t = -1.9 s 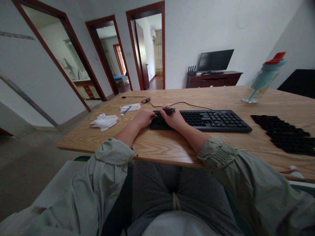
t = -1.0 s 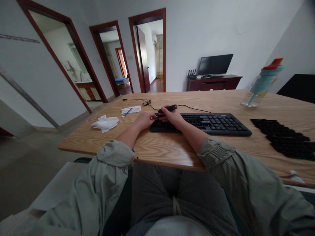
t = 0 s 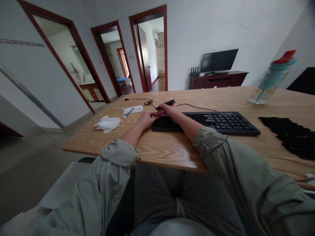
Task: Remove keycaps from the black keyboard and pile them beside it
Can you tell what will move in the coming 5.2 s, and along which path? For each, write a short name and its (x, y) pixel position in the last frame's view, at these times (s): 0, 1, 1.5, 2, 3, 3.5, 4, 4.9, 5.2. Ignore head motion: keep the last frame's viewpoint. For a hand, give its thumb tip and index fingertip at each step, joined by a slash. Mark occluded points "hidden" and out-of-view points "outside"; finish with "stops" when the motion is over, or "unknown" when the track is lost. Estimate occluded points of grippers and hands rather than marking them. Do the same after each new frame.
black pen-shaped prying tool: (167, 104) (158, 102) (155, 101) (142, 100) (144, 97) (150, 98) (150, 98) (183, 102) (165, 97)
black wired keyboard: (203, 123) (203, 123) (203, 123) (203, 123) (203, 123) (203, 123) (203, 123) (203, 123) (197, 120)
black keycap: hidden (162, 116) (162, 117) (162, 117) (184, 120) outside outside hidden hidden
left hand: (159, 117)/(159, 117) (163, 104)/(160, 109) (161, 100)/(159, 109) (151, 97)/(150, 105) (151, 95)/(150, 102) (155, 99)/(154, 104) (155, 99)/(154, 104) (183, 108)/(181, 107) (173, 102)/(171, 104)
right hand: (159, 106)/(159, 107) (162, 119)/(162, 118) (159, 119)/(160, 118) (160, 119)/(159, 118) (182, 124)/(179, 119) outside outside (228, 101)/(228, 103) (221, 107)/(226, 110)

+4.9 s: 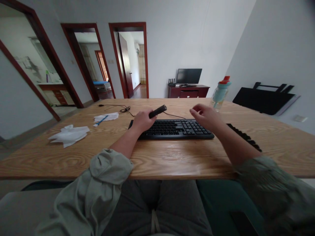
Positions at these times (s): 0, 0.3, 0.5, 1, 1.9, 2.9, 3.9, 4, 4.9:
black pen-shaped prying tool: (156, 112) (139, 106) (141, 107) (147, 108) (152, 126) (162, 132) (163, 132) (162, 132) (163, 122)
black wired keyboard: (171, 129) (168, 129) (166, 130) (158, 131) (155, 131) stops
left hand: (156, 117)/(154, 117) (147, 111)/(145, 114) (148, 109)/(146, 114) (154, 110)/(150, 115) (154, 128)/(153, 126) (158, 135)/(162, 132) (158, 135)/(161, 132) (158, 135)/(161, 132) (160, 126)/(162, 124)
right hand: (191, 112)/(192, 113) (189, 116)/(193, 118) (186, 117)/(190, 121) (178, 118)/(182, 122) (171, 121)/(175, 121) (172, 121)/(175, 121) (172, 121)/(175, 121) (172, 122)/(175, 121) (165, 127)/(160, 122)

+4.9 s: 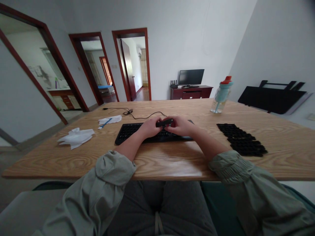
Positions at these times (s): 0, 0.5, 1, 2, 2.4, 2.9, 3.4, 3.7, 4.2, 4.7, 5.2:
black pen-shaped prying tool: (164, 123) (173, 113) (175, 117) (178, 116) stops
left hand: (161, 127)/(163, 125) (163, 123)/(166, 118) (164, 126)/(170, 121) (164, 127)/(167, 125) (167, 129)/(169, 126) (168, 130)/(168, 124) (169, 130)/(170, 122) (171, 131)/(170, 122) (166, 126)/(166, 122) (167, 129)/(167, 128) (167, 130)/(168, 129)
right hand: (167, 128)/(161, 124) (173, 111)/(176, 116) (169, 120)/(169, 117) (173, 114)/(179, 120) (176, 108)/(181, 117) (176, 108)/(182, 118) (176, 109)/(181, 118) (176, 109)/(181, 118) (175, 111)/(181, 119) stops

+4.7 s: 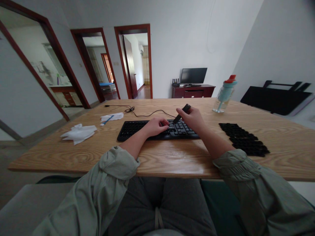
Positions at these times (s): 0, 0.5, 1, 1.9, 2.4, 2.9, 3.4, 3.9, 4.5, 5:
right hand: (177, 109)/(182, 117) (177, 109)/(183, 118) (178, 109)/(182, 117) (177, 112)/(182, 120) (177, 112)/(182, 119) (176, 114)/(179, 117) (177, 116)/(179, 119) (177, 115)/(180, 118) (177, 114)/(179, 118) (178, 117)/(179, 119)

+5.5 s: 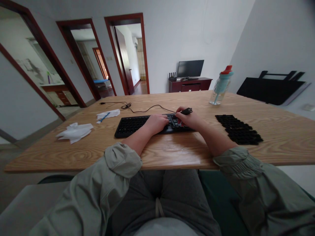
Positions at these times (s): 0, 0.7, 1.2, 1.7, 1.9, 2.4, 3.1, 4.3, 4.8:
black pen-shaped prying tool: (185, 112) (184, 113) (181, 110) (179, 111) (178, 110) (171, 107) (169, 106) (132, 93) (134, 94)
black keycap: hidden hidden hidden hidden hidden hidden (174, 118) (167, 122) (239, 144)
left hand: (167, 124)/(166, 126) (170, 122)/(168, 123) (174, 118)/(172, 113) (174, 115)/(173, 113) (174, 114)/(171, 113) (173, 111)/(172, 112) (172, 110)/(171, 114) (139, 92)/(140, 101) (141, 95)/(140, 104)
right hand: (176, 115)/(176, 116) (173, 119)/(175, 117) (173, 116)/(172, 115) (174, 120)/(173, 119) (174, 120)/(171, 120) (172, 119)/(170, 119) (172, 121)/(170, 121) (163, 123)/(163, 121) (246, 151)/(239, 146)

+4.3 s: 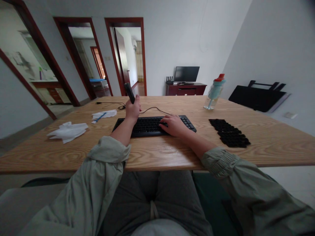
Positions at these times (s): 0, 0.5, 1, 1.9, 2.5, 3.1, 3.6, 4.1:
black pen-shaped prying tool: (130, 94) (133, 95) (136, 97) (156, 108) (173, 107) (175, 111) stops
black keycap: (163, 124) (230, 147) (235, 151) hidden hidden hidden hidden hidden
left hand: (138, 94)/(138, 103) (140, 97)/(139, 106) (143, 99)/(140, 107) (157, 113)/(158, 113) (135, 108)/(135, 109) (124, 114)/(124, 117) stops
right hand: (160, 125)/(160, 123) (236, 153)/(229, 148) (241, 155)/(236, 152) (157, 113)/(157, 111) (169, 105)/(172, 111) (166, 114)/(167, 116) (166, 115)/(167, 119) (166, 117)/(167, 119)

